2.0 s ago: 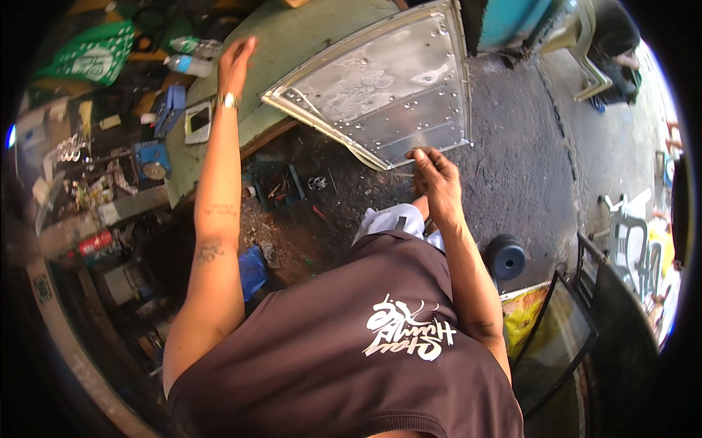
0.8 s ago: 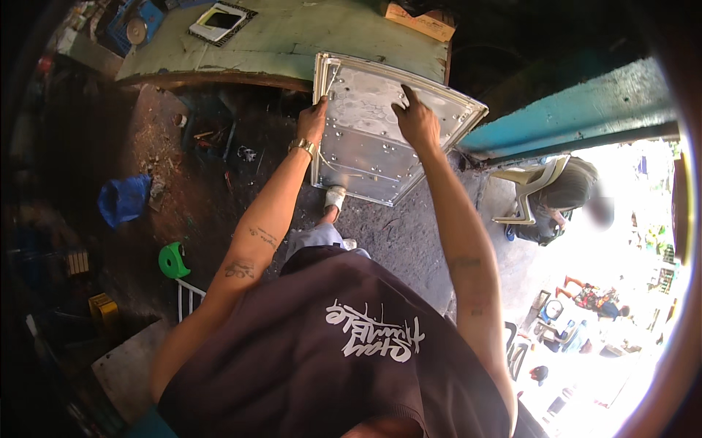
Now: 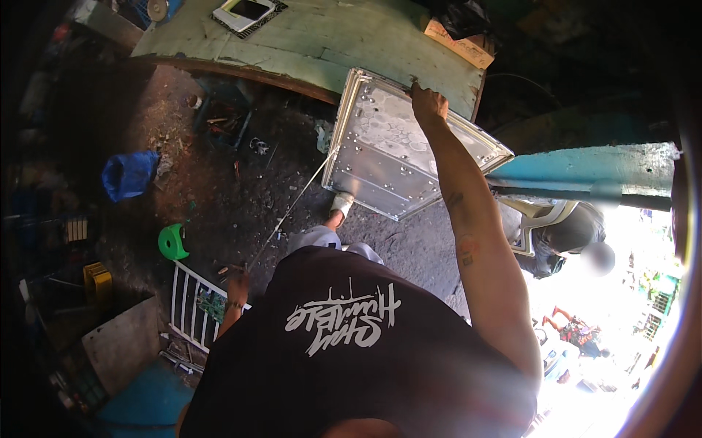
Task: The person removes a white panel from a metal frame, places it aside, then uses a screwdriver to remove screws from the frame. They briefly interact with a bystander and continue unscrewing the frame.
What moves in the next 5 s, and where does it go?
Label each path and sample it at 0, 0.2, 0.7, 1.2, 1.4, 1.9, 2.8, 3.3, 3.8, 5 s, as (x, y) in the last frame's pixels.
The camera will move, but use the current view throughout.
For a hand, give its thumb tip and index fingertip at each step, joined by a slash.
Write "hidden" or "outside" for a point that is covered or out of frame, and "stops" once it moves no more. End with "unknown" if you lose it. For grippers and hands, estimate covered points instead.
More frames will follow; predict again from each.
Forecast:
thin white plastic strip: (293, 205) (303, 213) (311, 202) (281, 275) (306, 251) (310, 222) (315, 186) (310, 222) (275, 224) hidden
small screwdriver: hidden hidden hidden (405, 272) (361, 239) (463, 197) (443, 198) (453, 184) (437, 209) (444, 202)
left hand: (248, 267)/(248, 278) (261, 281)/(257, 293) (282, 212)/(292, 235) (265, 257)/(259, 273) (279, 261)/(268, 271) (220, 267)/(208, 274) (276, 223)/(258, 238) (260, 230)/(245, 245) (259, 227)/(244, 242) (253, 233)/(239, 247)
right hand: (409, 94)/(416, 88) (407, 99)/(418, 82) (360, 238)/(370, 227) (398, 271)/(403, 268) (360, 241)/(364, 236) (460, 196)/(464, 198) (445, 195)/(444, 196) (454, 180)/(451, 184) (438, 205)/(437, 208) (443, 198)/(439, 201)

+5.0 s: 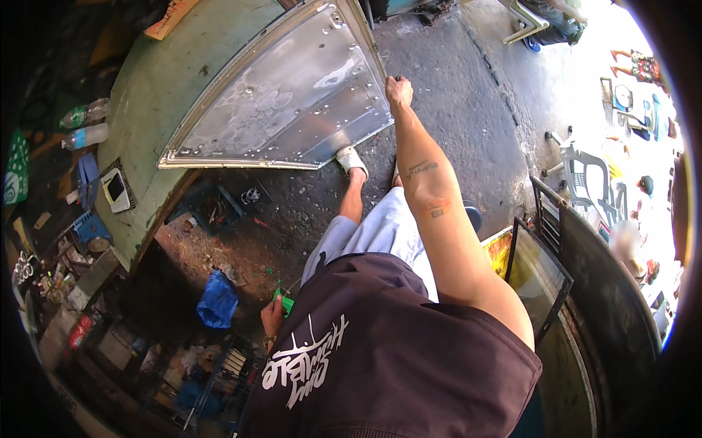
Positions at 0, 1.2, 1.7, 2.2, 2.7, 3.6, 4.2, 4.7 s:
thin white plastic strip: hidden hidden (308, 263) (299, 251) (306, 258) (360, 219) (436, 162) (513, 236)
small screwdriver: (396, 80) (406, 69) (404, 84) (401, 100) (396, 72) hidden hidden hidden
left hand: (277, 296)/(282, 310) (312, 295)/(319, 309) (305, 294)/(311, 310) (301, 294)/(308, 310) (304, 292)/(311, 305) (307, 261)/(307, 274) (397, 150)/(406, 177) (406, 168)/(405, 173)
right hand: (389, 79)/(392, 83) (402, 69)/(406, 69) (410, 36)/(403, 43) (395, 74)/(394, 85) (396, 49)/(391, 55) (431, 159)/(435, 161) (462, 202)/(462, 193) (514, 303)/(510, 297)

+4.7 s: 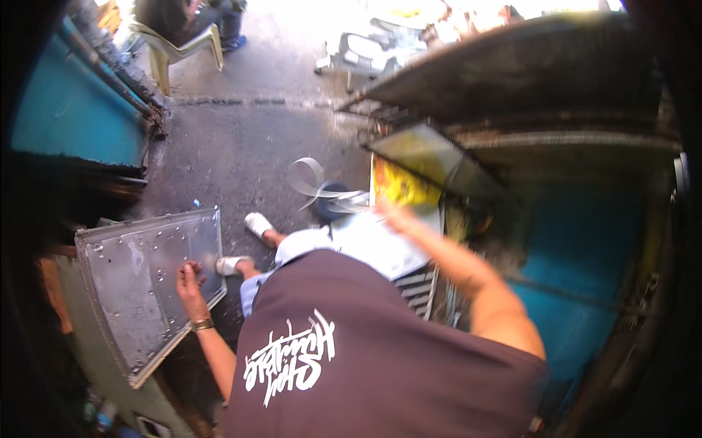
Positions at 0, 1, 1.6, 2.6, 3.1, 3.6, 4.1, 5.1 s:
small screwdriver: hidden hidden (228, 168) (143, 372) (136, 371) (137, 369) (137, 365) (137, 356)
left hand: (184, 269)/(192, 269) (213, 292)/(209, 289) outside (153, 416)/(145, 414) (136, 367)/(128, 365) (137, 368)/(129, 366) (140, 369)/(128, 365) (139, 374)/(131, 362)
right hand: (384, 214)/(380, 213) (368, 235)/(366, 221) (217, 171)/(217, 166) (142, 376)/(139, 368) (138, 376)/(137, 368) (139, 374)/(137, 366) (138, 373)/(135, 366) (134, 361)/(135, 354)

